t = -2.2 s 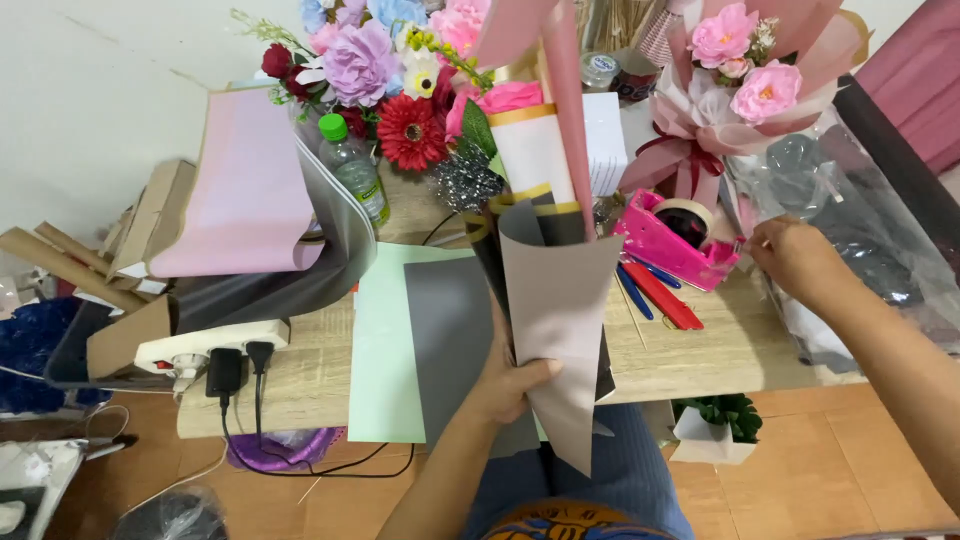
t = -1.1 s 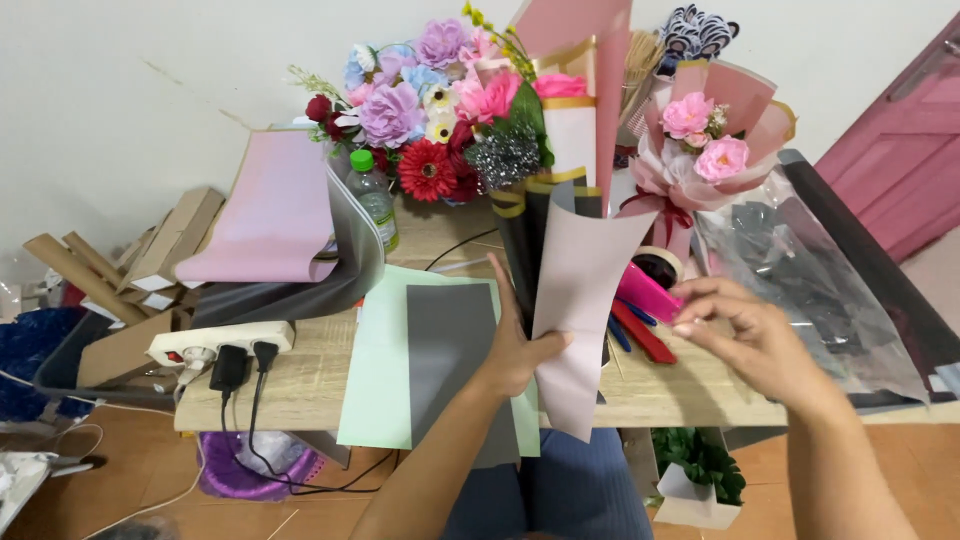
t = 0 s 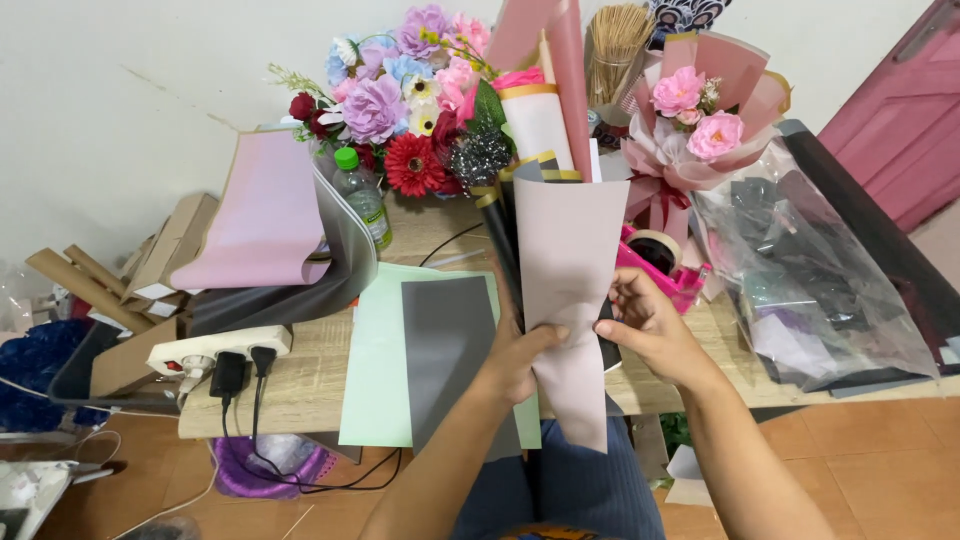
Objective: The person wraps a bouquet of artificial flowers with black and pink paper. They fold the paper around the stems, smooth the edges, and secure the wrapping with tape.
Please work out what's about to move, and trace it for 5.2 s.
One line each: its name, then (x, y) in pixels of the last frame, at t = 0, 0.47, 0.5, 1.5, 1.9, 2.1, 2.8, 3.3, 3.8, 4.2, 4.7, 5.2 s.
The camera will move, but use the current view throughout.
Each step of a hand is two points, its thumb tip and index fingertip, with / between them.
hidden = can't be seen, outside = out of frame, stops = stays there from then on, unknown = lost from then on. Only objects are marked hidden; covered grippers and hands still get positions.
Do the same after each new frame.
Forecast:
flower bouquet wrapped in black and pink paper: (540, 202) (530, 226) (527, 227) (513, 233) (514, 234) (515, 234) (523, 237) (515, 230) (532, 257) (514, 276) (490, 295) (470, 293)
strip of clear tape: hidden hidden hidden (691, 261) (693, 261) (694, 263) (709, 277) (714, 272) (576, 360) (605, 344) (499, 362) (468, 348)
left hand: (570, 331)/(494, 258) (565, 352)/(479, 272) (565, 354)/(476, 272) (541, 347)/(467, 277) (544, 351)/(470, 279) (544, 350)/(470, 279) (539, 354)/(457, 283) (516, 347)/(435, 270) (530, 349)/(463, 275) (502, 363)/(445, 274) (478, 377)/(432, 288) (452, 391)/(421, 322)
right hand: (590, 327)/(598, 279) (684, 272)/(689, 257) (699, 259)/(707, 251) (696, 265)/(697, 272) (707, 267)/(706, 270) (708, 268)/(721, 277) (714, 281)/(713, 289) (724, 282)/(729, 277) (578, 361)/(631, 302) (606, 359)/(666, 319) (497, 376)/(513, 339) (476, 359)/(474, 330)

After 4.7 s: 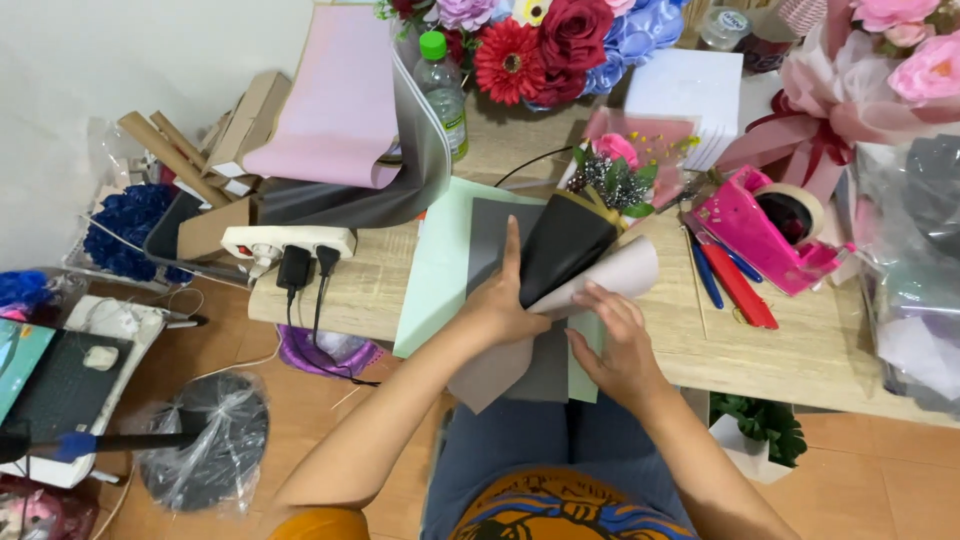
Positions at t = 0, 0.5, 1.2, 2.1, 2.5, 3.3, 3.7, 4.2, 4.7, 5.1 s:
flower bouquet wrapped in black and pink paper: (578, 240) (560, 234) (545, 230) (543, 224) (543, 221) (550, 218) (550, 232) (585, 245) (636, 267) (632, 268)
two-sided gray and pale pink paper sheet: (492, 262) (492, 262) (492, 262) (492, 262) (492, 262) (492, 262) (492, 262) (492, 262) (492, 262) (517, 299)
strip of clear tape: (573, 315) (541, 294) (506, 291) (494, 292) hidden hidden hidden hidden hidden hidden
left hand: (548, 329)/(512, 221) (517, 338)/(494, 256) (504, 334)/(502, 313) (475, 318)/(490, 311) (479, 325)/(493, 315) (510, 350)/(498, 317) (494, 300)/(463, 249) (574, 365)/(542, 292) (656, 397)/(627, 327) (501, 328)/(460, 278)
right hand: (565, 328)/(597, 296) (545, 305)/(554, 278) (525, 303)/(534, 289) (497, 283)/(494, 286) (499, 292)/(493, 268) (498, 295)/(494, 244) (558, 349)/(557, 341) (602, 366)/(604, 325) (699, 378)/(724, 310) (560, 368)/(590, 307)

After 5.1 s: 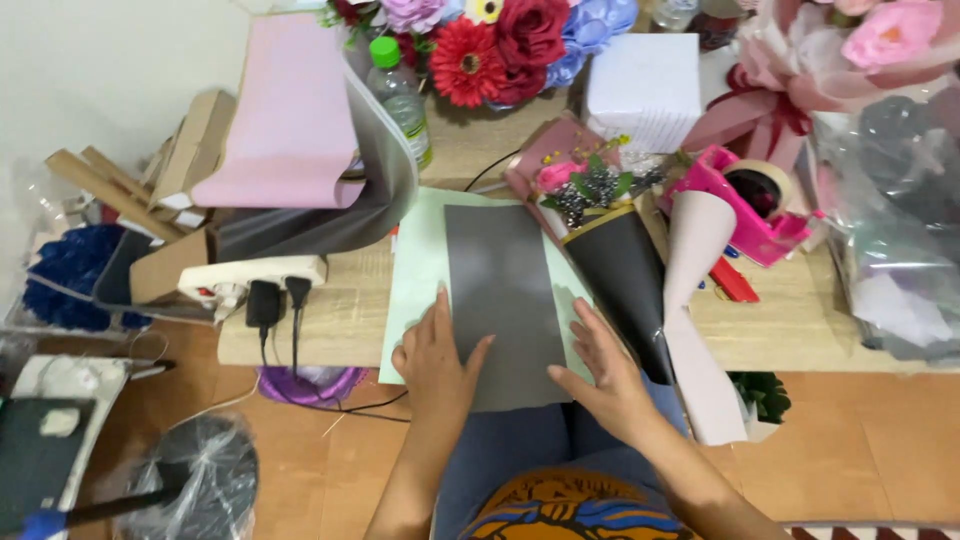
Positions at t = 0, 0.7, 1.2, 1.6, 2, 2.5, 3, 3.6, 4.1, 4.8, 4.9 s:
two-sided gray and pale pink paper sheet: (502, 305) (494, 334) (495, 348) (488, 332) (482, 317) (464, 307) (454, 288) (498, 276) (489, 262) (513, 263) (518, 262)
left hand: (490, 335)/(441, 290) (488, 384)/(462, 345) (472, 353)/(427, 308) (422, 314)/(410, 288) (377, 286)/(385, 271) (465, 345)/(499, 323) (535, 344)/(533, 305) (564, 344)/(567, 303) (554, 350)/(539, 303) (587, 369)/(552, 306) (601, 378)/(559, 308)
right hand: (556, 370)/(577, 303) (524, 362)/(536, 291) (535, 379)/(540, 304) (560, 384)/(546, 337) (576, 376)/(580, 334) (578, 366)/(568, 342) (560, 388)/(539, 355) (571, 361)/(584, 305) (564, 355)/(584, 295) (601, 373)/(591, 354) (607, 378)/(598, 359)

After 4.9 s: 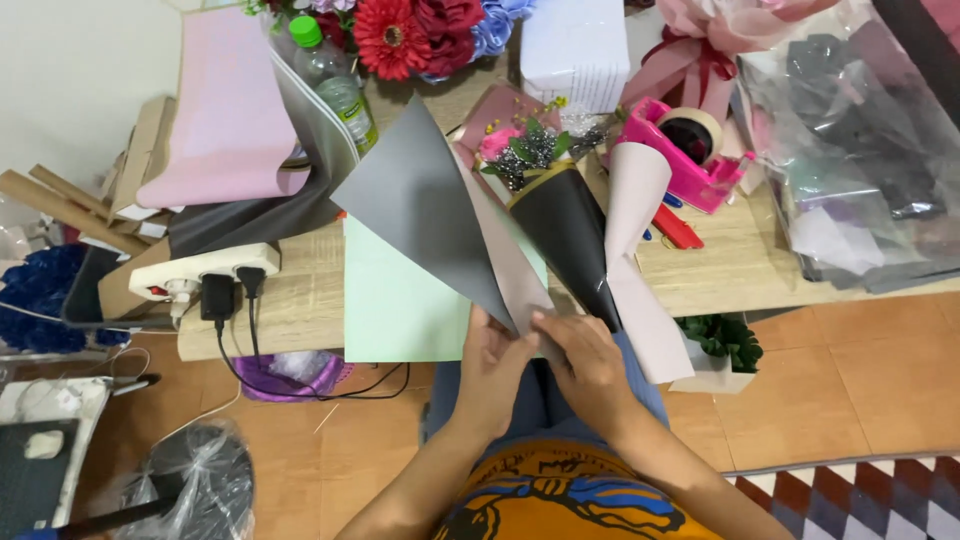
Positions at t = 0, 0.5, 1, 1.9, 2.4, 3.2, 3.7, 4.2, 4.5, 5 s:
flower bouquet wrapped in black and pink paper: (562, 218) (562, 218) (562, 218) (562, 218) (562, 218) (562, 218) (554, 226) (547, 228) (541, 216) (521, 244)
two-sided gray and pale pink paper sheet: (454, 233) (514, 283) (515, 289) (550, 299) (562, 288) (574, 264) (582, 230) (590, 227) (566, 245) (565, 231)
left hand: (538, 334)/(497, 272) (562, 345)/(547, 313) (576, 345)/(578, 315) (586, 325)/(585, 310) (598, 311)/(585, 302) (611, 319)/(588, 287) (621, 338)/(563, 271) (576, 298)/(518, 260) (568, 315)/(498, 272) (588, 329)/(532, 276)
right hand: (546, 335)/(533, 316) (575, 365)/(587, 315) (593, 353)/(589, 320) (606, 310)/(606, 308) (622, 307)/(624, 282) (637, 287)/(635, 245) (628, 290)/(622, 252) (629, 290)/(626, 253) (619, 310)/(622, 259) (617, 308)/(606, 271)

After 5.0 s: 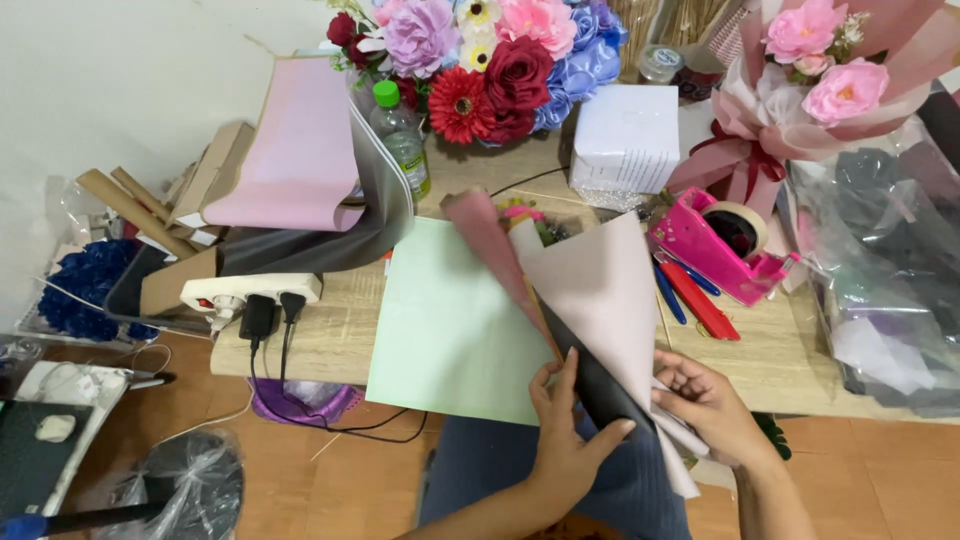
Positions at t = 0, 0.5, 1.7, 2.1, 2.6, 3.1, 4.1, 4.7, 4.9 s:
flower bouquet wrapped in black and pink paper: (562, 315) (581, 309) (593, 284) (602, 276) (596, 275) (596, 275) (596, 275) (598, 281) (597, 286)
two-sided gray and pale pink paper sheet: (607, 307) (669, 306) (611, 342) (617, 334) (614, 332) (614, 352) (615, 343) (610, 352) (613, 353)
left hand: (624, 415)/(571, 350) (612, 398)/(592, 347) (632, 391)/(534, 328) (637, 380)/(554, 323) (652, 394)/(646, 340) (528, 311)/(511, 266) (649, 441)/(652, 415) (632, 420)/(589, 381) (623, 389)/(585, 362)
right hand: (652, 395)/(644, 353) (723, 373)/(731, 332) (673, 392)/(686, 352) (680, 389)/(690, 350) (679, 389)/(682, 351) (683, 397)/(682, 359) (693, 396)/(693, 359) (686, 404)/(683, 366) (684, 404)/(680, 368)

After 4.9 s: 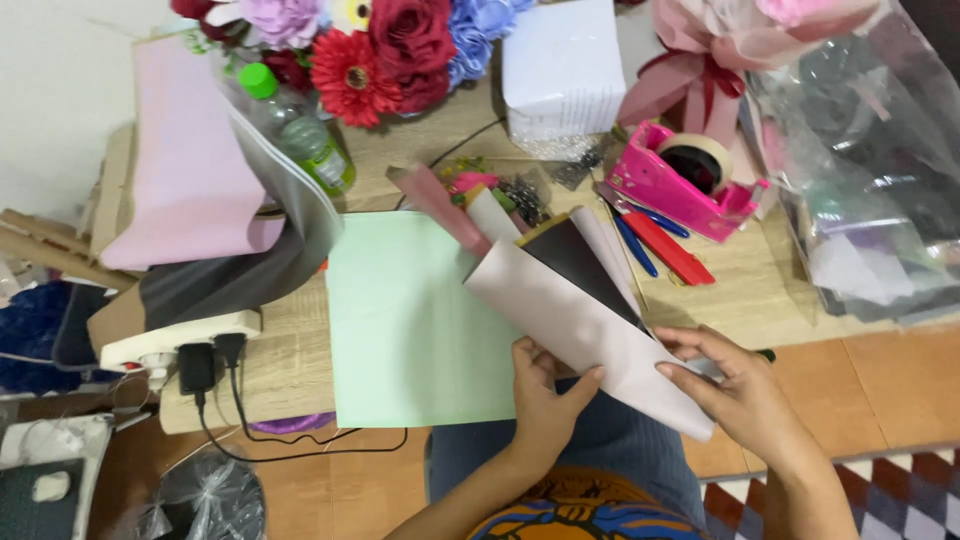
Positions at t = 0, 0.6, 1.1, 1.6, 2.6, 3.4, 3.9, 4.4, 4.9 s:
two-sided gray and pale pink paper sheet: (582, 330) (582, 325) (582, 323) (585, 319) (577, 319) (596, 306) (571, 285) (561, 276) (562, 295)
left hand: (598, 369)/(554, 345) (603, 400)/(540, 372) (653, 424)/(640, 376) (647, 398)/(655, 385) (648, 428)/(640, 380) (644, 354)/(653, 344) (653, 341)/(668, 326) (627, 353)/(649, 335) (620, 359)/(638, 329)
right hand: (663, 372)/(655, 333) (666, 371)/(656, 350) (666, 373)/(655, 347) (671, 371)/(658, 347) (674, 383)/(664, 358) (676, 358)/(662, 328) (673, 351)/(658, 328) (671, 357)/(657, 329) (755, 260)/(751, 249)

